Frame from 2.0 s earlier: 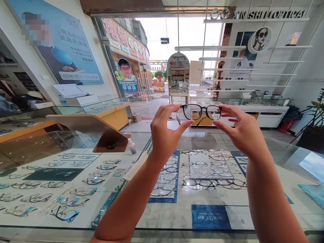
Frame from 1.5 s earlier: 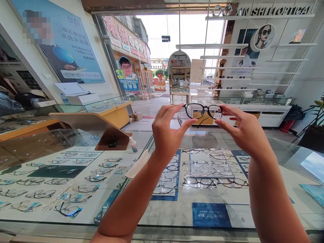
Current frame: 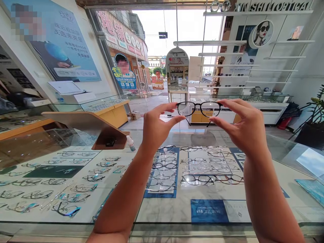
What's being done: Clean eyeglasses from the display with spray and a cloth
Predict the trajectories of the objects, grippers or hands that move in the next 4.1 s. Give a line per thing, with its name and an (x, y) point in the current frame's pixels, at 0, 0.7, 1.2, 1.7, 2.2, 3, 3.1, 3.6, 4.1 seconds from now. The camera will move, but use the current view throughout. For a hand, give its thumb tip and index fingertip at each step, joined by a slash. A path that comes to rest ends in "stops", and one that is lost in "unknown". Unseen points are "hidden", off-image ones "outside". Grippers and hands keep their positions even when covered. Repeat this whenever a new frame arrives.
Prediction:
left hand: (185, 116)/(179, 104) (186, 117)/(178, 105) (187, 117)/(179, 106) (187, 117)/(179, 105) (186, 117)/(178, 105) (187, 117)/(179, 108) (187, 117)/(178, 108) (188, 119)/(177, 108) (192, 121)/(181, 107)

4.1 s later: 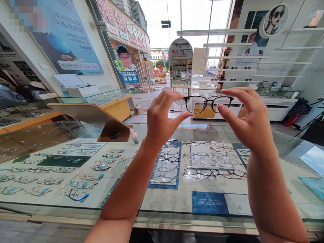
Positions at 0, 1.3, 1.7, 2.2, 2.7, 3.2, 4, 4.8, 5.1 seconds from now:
black round-frame eyeglasses: (208, 103) (193, 135) (194, 136) stops
left hand: (196, 114)/(185, 99) (185, 143)/(178, 133) (185, 143)/(178, 132) (185, 143)/(178, 132) (185, 144)/(178, 132) (185, 143)/(178, 131) (186, 143)/(180, 132) stops
right hand: (220, 107)/(219, 93) (213, 133)/(209, 133) (212, 134)/(209, 135) (213, 133)/(210, 136) (214, 133)/(210, 135) (214, 133)/(211, 135) (214, 133)/(213, 136) (215, 135)/(212, 134) (213, 136)/(212, 134)

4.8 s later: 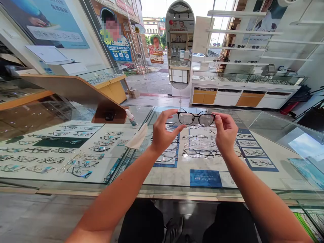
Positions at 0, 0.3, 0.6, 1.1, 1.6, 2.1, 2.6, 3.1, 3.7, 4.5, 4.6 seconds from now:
black round-frame eyeglasses: (196, 119) (194, 119) (192, 119) (192, 120) (191, 120) (193, 127) (193, 133) (194, 125) (189, 122) (196, 130) (196, 131)
left hand: (186, 126)/(178, 112) (186, 126)/(176, 111) (186, 126)/(176, 110) (187, 126)/(176, 111) (186, 126)/(175, 112) (189, 133)/(183, 116) (190, 136)/(187, 117) (192, 130)/(192, 132) (190, 122)/(187, 124) (194, 131)/(194, 131) (193, 131)/(194, 131)
right hand: (217, 116)/(214, 115) (215, 117)/(213, 115) (213, 118)/(210, 116) (211, 118)/(209, 117) (210, 120)/(206, 118) (200, 126)/(198, 126) (195, 131)/(193, 134) (197, 127)/(195, 128) (202, 125)/(203, 130) (221, 111)/(230, 124) (221, 111)/(230, 125)

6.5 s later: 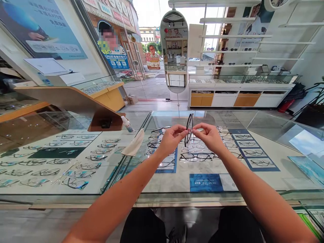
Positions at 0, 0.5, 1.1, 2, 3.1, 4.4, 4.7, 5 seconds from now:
black eyeglasses with white tag: (189, 130) (191, 131) (174, 119) (181, 123) (184, 125) (197, 125) stops
small white spray bottle: (127, 124) (127, 124) (127, 124) (127, 124) (127, 124) (123, 123) (130, 110) (155, 121)
left hand: (191, 133)/(187, 132) (190, 133)/(190, 133) (173, 119)/(172, 120) (182, 127)/(181, 127) (186, 130)/(184, 130) (133, 122)/(126, 123) (137, 113)/(134, 112) (143, 103)/(158, 123)
right hand: (191, 131)/(193, 134) (192, 132)/(197, 134) (198, 126)/(200, 129) (185, 142)/(182, 126) (194, 132)/(195, 117) (195, 132)/(192, 127) (198, 129)/(194, 124) (196, 128)/(192, 127)

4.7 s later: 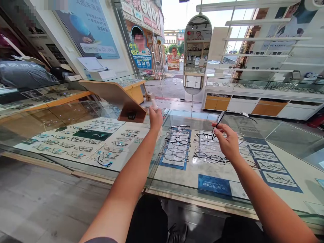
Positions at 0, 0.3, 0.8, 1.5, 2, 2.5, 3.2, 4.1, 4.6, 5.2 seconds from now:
black eyeglasses with white tag: (218, 124) (216, 125) (207, 133) (212, 127) (214, 126) (214, 127) (215, 127) (214, 127) (208, 132) (204, 136)
small white spray bottle: (154, 105) (179, 117) (192, 127) (199, 131) (158, 107) hidden hidden (154, 117) stops
beige cleaning cloth: (159, 134) (159, 134) (159, 134) (159, 134) (159, 134) (159, 134) (158, 133) (173, 120) (196, 134) (195, 136)
left hand: (160, 108)/(157, 108) (170, 101)/(179, 120) (194, 117)/(193, 134) (203, 128)/(195, 139) (163, 107)/(163, 111) unknown
right hand: (215, 130)/(212, 125) (214, 129)/(210, 128) (208, 134)/(202, 139) (213, 129)/(205, 129) (215, 128)/(208, 127) (215, 128)/(208, 128) (215, 129)/(208, 128) (215, 129)/(208, 128) (211, 133)/(203, 136) (206, 137)/(199, 140)

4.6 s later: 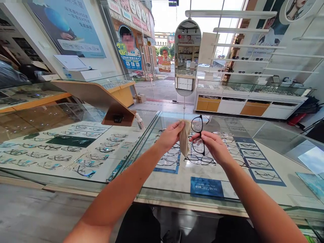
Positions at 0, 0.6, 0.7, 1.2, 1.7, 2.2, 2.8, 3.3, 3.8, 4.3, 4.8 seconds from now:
black eyeglasses with white tag: (198, 134) (194, 138) (195, 138) (194, 139) (196, 138) (202, 132) (205, 131) (202, 133) (196, 139) stops
left hand: (187, 121)/(188, 126) (186, 121)/(192, 126) (186, 120)/(192, 124) (186, 122)/(191, 121) (186, 124)/(187, 123) (190, 126)/(188, 125) (193, 130)/(190, 130) (189, 126)/(187, 124) (184, 123)/(182, 122) (190, 127)/(187, 124) (195, 130)/(193, 134)
right hand: (200, 135)/(193, 139) (196, 139)/(190, 143) (197, 139)/(190, 143) (196, 140)/(189, 145) (198, 139)/(191, 143) (205, 133)/(197, 137) (208, 135)/(197, 137) (205, 135)/(196, 140) (199, 140)/(191, 144) (196, 141)/(187, 146) (197, 139)/(188, 144)

